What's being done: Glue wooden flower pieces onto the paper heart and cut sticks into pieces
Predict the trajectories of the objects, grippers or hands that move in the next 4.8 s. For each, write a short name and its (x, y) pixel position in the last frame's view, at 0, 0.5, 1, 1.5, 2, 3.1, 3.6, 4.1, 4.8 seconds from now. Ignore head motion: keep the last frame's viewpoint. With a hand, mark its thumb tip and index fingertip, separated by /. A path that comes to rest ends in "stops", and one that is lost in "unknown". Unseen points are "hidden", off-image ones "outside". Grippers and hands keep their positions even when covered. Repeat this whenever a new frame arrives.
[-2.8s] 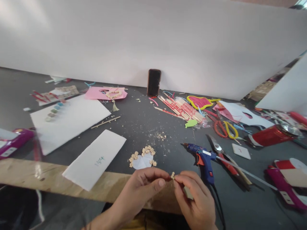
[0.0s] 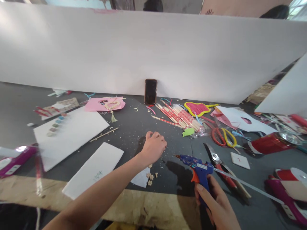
blue hot glue gun: (199, 169) (200, 177) (193, 176) (193, 177) (193, 178) (196, 168) (189, 159) stops
tiny cut stick bit: hidden (167, 156) (164, 157) (164, 159) (163, 159) (158, 158) (148, 160) (144, 164) (149, 170)
left hand: (165, 146)/(165, 150) (166, 155)/(166, 155) (162, 156)/(162, 154) (163, 159)/(162, 157) (164, 160)/(162, 158) (158, 158)/(157, 158) (147, 160)/(147, 160) (143, 163)/(145, 164) (148, 169)/(149, 170)
right hand: (198, 181)/(201, 173) (194, 185)/(191, 180) (188, 188)/(183, 187) (186, 188)/(181, 186) (186, 190)/(182, 189) (193, 174)/(188, 176) (184, 170)/(182, 169) (160, 173)/(152, 174) (162, 174)/(158, 174)

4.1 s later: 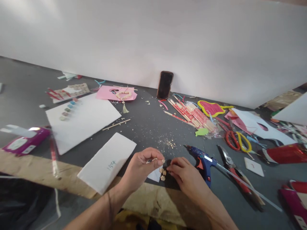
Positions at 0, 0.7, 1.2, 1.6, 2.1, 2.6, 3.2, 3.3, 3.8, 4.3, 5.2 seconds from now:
small wooden flower piece: (165, 171) (170, 172) (174, 174) (176, 176) (175, 177) (179, 178) (178, 181) (178, 181) stops
tiny cut stick bit: (164, 161) (167, 167) (175, 173) hidden hidden hidden hidden hidden hidden hidden hidden
left hand: (162, 160)/(163, 161) (166, 166)/(168, 168) (173, 172)/(178, 175) (174, 173)/(180, 177) (174, 173)/(181, 175) (178, 177)/(179, 181) (182, 183)/(178, 190) (184, 183)/(178, 191) (186, 183)/(179, 190) (187, 185)/(181, 189) (185, 183)/(181, 188)
right hand: (174, 170)/(166, 170) (176, 172)/(172, 171) (179, 177)/(176, 176) (180, 179)/(177, 178) (180, 181)/(178, 180) (185, 184)/(183, 179) (184, 186)/(181, 177) (184, 187)/(180, 181) stops

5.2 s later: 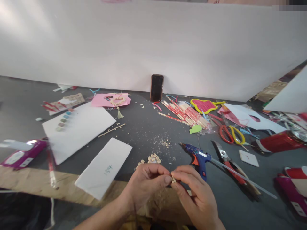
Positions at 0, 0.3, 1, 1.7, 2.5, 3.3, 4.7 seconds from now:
small wooden flower piece: (173, 180) (173, 179) (173, 180) (172, 181) (173, 180) (171, 178) (176, 172)
left hand: (174, 177)/(171, 183) (173, 178)/(172, 180) (172, 176)/(173, 185) (172, 178)/(172, 186) (173, 178)/(173, 188) (173, 180)/(170, 187) (166, 170)/(168, 172)
right hand: (175, 182)/(171, 176) (176, 182)/(172, 176) (175, 183)/(172, 176) (173, 183)/(171, 178) (175, 183)/(173, 177) (176, 184)/(170, 175) (179, 175)/(176, 170)

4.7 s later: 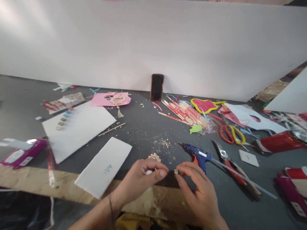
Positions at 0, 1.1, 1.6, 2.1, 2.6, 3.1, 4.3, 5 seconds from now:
blue hot glue gun: (199, 157) (199, 157) (201, 158) (209, 168) (206, 176) (202, 176) (203, 178) (205, 166)
small wooden flower piece: (176, 171) (171, 168) stops
tiny cut stick bit: hidden hidden hidden (171, 150) (172, 155) (171, 157) (170, 161) (166, 158)
left hand: (166, 170)/(168, 172) (168, 140)/(169, 144) (171, 141)/(172, 146) (169, 150)/(171, 152) (170, 155)/(170, 156) (170, 157)/(170, 156) (170, 159)/(168, 160) (166, 158)/(163, 159)
right hand: (179, 175)/(176, 170) (202, 177)/(203, 171) (201, 168)/(204, 171) (210, 175)/(206, 171) (208, 180)/(203, 170) (203, 180)/(201, 171) (203, 182)/(201, 173) (205, 168)/(202, 163)

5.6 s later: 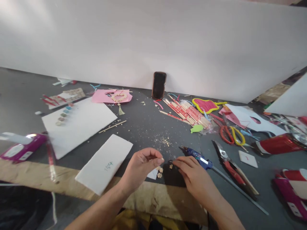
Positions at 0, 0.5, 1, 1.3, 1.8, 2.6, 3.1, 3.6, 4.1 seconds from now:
small wooden flower piece: (171, 166) (173, 166) (173, 166) (174, 167) (174, 165) (173, 164) (174, 167) (172, 171) (172, 173)
tiny cut stick bit: (163, 160) (160, 160) (163, 165) (166, 167) (165, 167) (165, 169) (168, 169) (170, 171) hidden
left hand: (163, 158)/(160, 159) (160, 160)/(158, 159) (163, 164)/(162, 164) (165, 166)/(164, 167) (164, 166)/(163, 167) (163, 168)/(163, 169) (165, 167)/(167, 171) (166, 170)/(170, 172) (166, 170)/(170, 173)
right hand: (184, 169)/(173, 164) (175, 168)/(170, 167) (176, 167)/(171, 167) (178, 168)/(172, 165) (179, 166)/(172, 167) (176, 164)/(172, 166) (173, 169)/(171, 166) (172, 175)/(171, 170) (172, 177)/(170, 174)

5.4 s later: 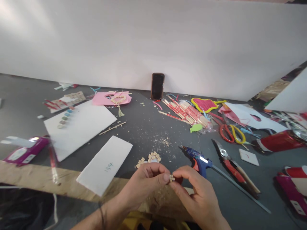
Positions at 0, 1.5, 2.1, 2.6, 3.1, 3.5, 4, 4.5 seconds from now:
right hand: (173, 180)/(173, 179) (177, 178)/(173, 175) (177, 179)/(172, 181) (179, 178)/(176, 174) stops

